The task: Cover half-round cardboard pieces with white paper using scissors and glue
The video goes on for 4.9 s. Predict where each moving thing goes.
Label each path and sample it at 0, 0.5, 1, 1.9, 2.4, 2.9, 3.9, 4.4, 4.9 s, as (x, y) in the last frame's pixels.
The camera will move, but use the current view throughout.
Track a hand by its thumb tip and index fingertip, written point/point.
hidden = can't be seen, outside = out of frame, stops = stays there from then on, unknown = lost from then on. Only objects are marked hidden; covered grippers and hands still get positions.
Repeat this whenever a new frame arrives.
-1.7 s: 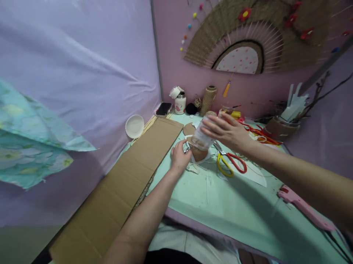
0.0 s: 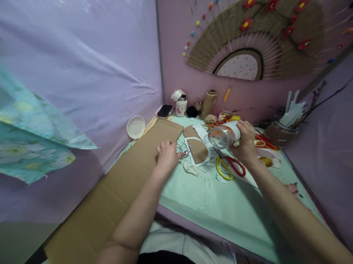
clear plastic jar: (225, 136) (213, 138) (200, 143) (213, 128) (218, 135) (222, 131) (227, 134) stops
bunch of silver ties and cotton swabs: (183, 153) (175, 152) (175, 152) (175, 152) (175, 152) hidden (181, 156) (173, 139) (179, 142)
short black strip: hidden hidden hidden hidden hidden hidden hidden (199, 142) (197, 165)
right hand: (228, 139)/(237, 123) (221, 140)/(218, 128) (210, 139)/(199, 134) (224, 128)/(213, 119) (221, 140)/(223, 122) (219, 142)/(226, 126) (187, 154)/(185, 156) (203, 132)/(204, 132) (182, 132)/(180, 132)

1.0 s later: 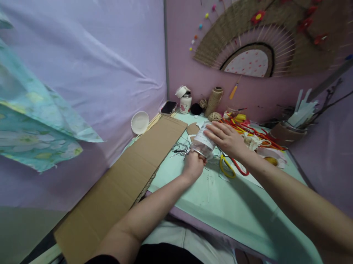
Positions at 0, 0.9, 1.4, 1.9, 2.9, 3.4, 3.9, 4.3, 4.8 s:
clear plastic jar: (204, 141) (217, 125) (222, 133) (227, 130) (231, 133) stops
bunch of silver ties and cotton swabs: (181, 149) (181, 149) (181, 149) hidden (185, 153) (178, 135) (183, 139) (159, 123) (167, 148)
short piece of cream lace: (196, 167) (196, 167) (196, 167) (196, 167) (196, 167) (196, 167) (196, 167) (196, 167) (186, 151)
short black strip: hidden hidden hidden hidden hidden (203, 139) (200, 163) (200, 163) (201, 148)
left hand: (200, 157)/(205, 155) (193, 150)/(192, 140) (207, 142)/(210, 136) unknown
right hand: (214, 137)/(203, 131) (228, 126)/(218, 116) (225, 138)/(228, 120) (223, 140)/(231, 124) (190, 151)/(188, 153) (207, 130)/(208, 130) (186, 129)/(183, 130) (197, 154)/(191, 153) (198, 140)/(196, 141)

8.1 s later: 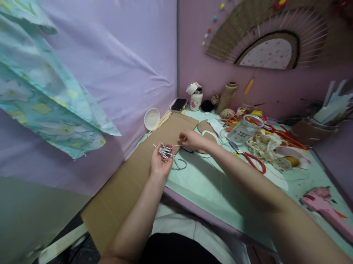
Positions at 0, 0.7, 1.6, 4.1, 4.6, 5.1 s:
right hand: (182, 142)/(180, 140) (194, 142)/(195, 144) (226, 180)/(226, 186) (189, 213)/(185, 201) (177, 226)/(175, 209) (189, 208)/(185, 196)

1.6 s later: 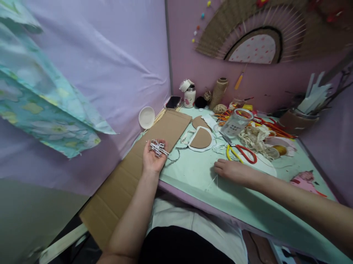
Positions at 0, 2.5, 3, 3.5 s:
right hand: (220, 171)/(220, 177) (185, 204)/(182, 194) (174, 217)/(173, 202) (185, 200)/(181, 189)

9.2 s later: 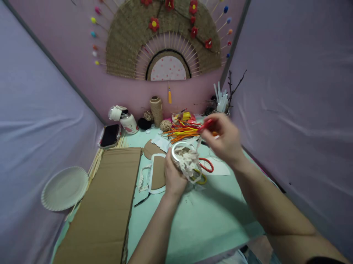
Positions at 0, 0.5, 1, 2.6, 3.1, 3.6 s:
clear plastic jar: (181, 155) (180, 151) (189, 148) (178, 159) (158, 146) (146, 153)
bundle of cream lace ribbon: (190, 161) (189, 157) (194, 174) (197, 171) stops
spool of gold thread: (224, 151) (224, 151) (224, 151) (183, 156) (158, 148) (146, 153)
short red pipe cleaner: (207, 125) (202, 161) hidden hidden hidden hidden
left hand: (190, 165)/(170, 148) (186, 159)/(169, 144) (183, 151)/(196, 143) (187, 167)/(168, 147) (172, 152)/(144, 136) (159, 160)/(133, 144)
right hand: (202, 129)/(200, 123) (195, 136)/(193, 131) (192, 157)/(181, 151) (185, 163)/(183, 147) (191, 166)/(184, 150) (190, 100)/(191, 105)

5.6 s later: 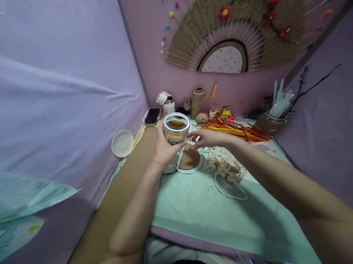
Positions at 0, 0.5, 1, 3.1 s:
clear plastic jar: hidden (183, 135) (200, 138) (216, 138)
spool of gold thread: hidden (183, 133) (200, 136) (215, 139)
right hand: (192, 146)/(189, 140) (200, 92)/(203, 95) (226, 118)/(224, 115) unknown

